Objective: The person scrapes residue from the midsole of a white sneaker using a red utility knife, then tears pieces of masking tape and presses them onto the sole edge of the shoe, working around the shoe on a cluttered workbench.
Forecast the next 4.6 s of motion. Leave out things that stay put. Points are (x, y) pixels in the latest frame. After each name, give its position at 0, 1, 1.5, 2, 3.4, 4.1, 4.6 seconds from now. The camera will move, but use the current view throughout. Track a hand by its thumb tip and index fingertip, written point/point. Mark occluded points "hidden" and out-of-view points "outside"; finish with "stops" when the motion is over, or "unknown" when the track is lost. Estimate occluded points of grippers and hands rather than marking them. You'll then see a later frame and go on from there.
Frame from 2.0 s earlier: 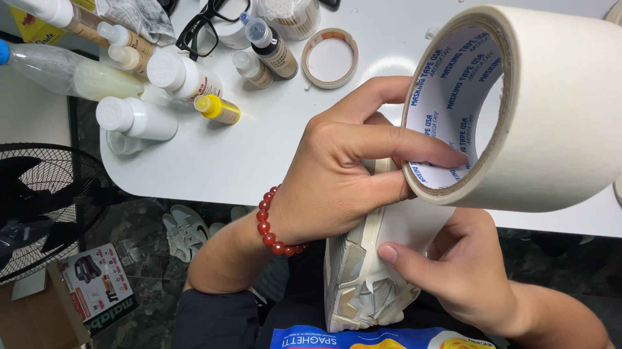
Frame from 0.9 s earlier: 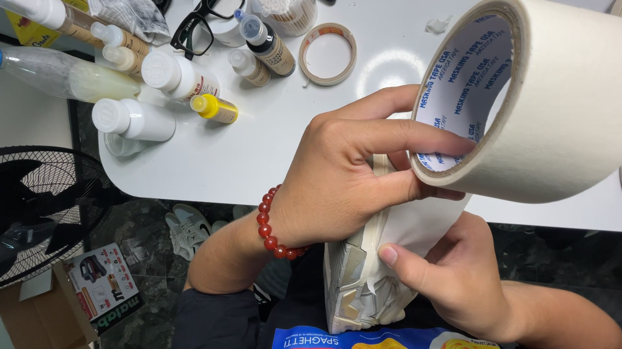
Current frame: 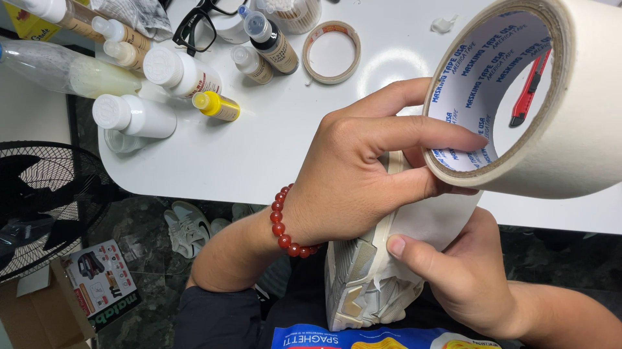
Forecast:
wide masking tape roll: (530, 97) (538, 96) (541, 95) (546, 89) (538, 90) (523, 93) (536, 94)
left hand: (449, 175)/(473, 141) (453, 170)/(479, 130) (460, 171)/(483, 126) (451, 165)/(480, 126) (468, 186)/(459, 136) (452, 194)/(441, 154) (456, 187)/(458, 142)
right hand: (402, 242)/(392, 204) (400, 246)/(390, 220) (404, 246)/(394, 216) (410, 233)/(417, 166) (388, 259)/(398, 199) (392, 263)/(387, 213) (390, 256)/(402, 185)

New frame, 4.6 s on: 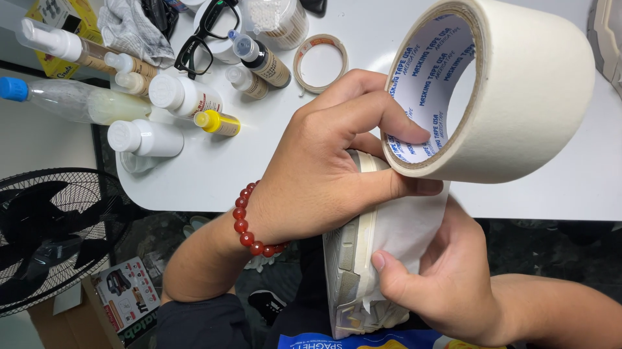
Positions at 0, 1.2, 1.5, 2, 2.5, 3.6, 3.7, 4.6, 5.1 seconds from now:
wide masking tape roll: (488, 89) (505, 86) (522, 95) (524, 115) (516, 105) (487, 70) (487, 70) (471, 67) (529, 93)
white sneaker with taped sole: (370, 254) (383, 251) (376, 260) (377, 272) (378, 271) (383, 256) (385, 257) (386, 251) (387, 273)
left hand: (425, 186)/(422, 142) (435, 175)/(428, 134) (439, 195)/(435, 149) (445, 222)/(432, 173) (442, 208)/(422, 168) (438, 177)/(419, 128) (436, 176)/(421, 128) (436, 167)/(421, 121) (453, 197)/(440, 150)
right hand: (380, 259)/(389, 188) (391, 243)/(423, 143) (392, 265)/(428, 159) (389, 282)/(449, 165) (392, 274)/(437, 164) (381, 268)/(436, 160) (378, 269)/(436, 160) (385, 256)/(416, 157) (408, 271)/(442, 142)

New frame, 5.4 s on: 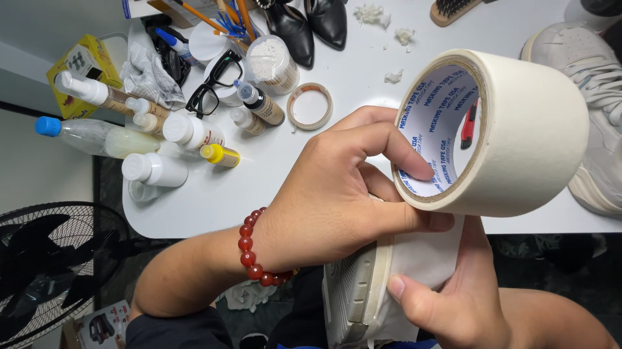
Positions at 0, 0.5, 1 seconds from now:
wide masking tape roll: (490, 133) (503, 154) (456, 146)
white sneaker with taped sole: (374, 283) (374, 306) (362, 310)
left hand: (436, 224)/(419, 182) (442, 234)/(429, 195) (403, 237)/(407, 192)
right hand: (406, 283)/(430, 169) (414, 294)/(416, 178) (388, 281)/(397, 185)

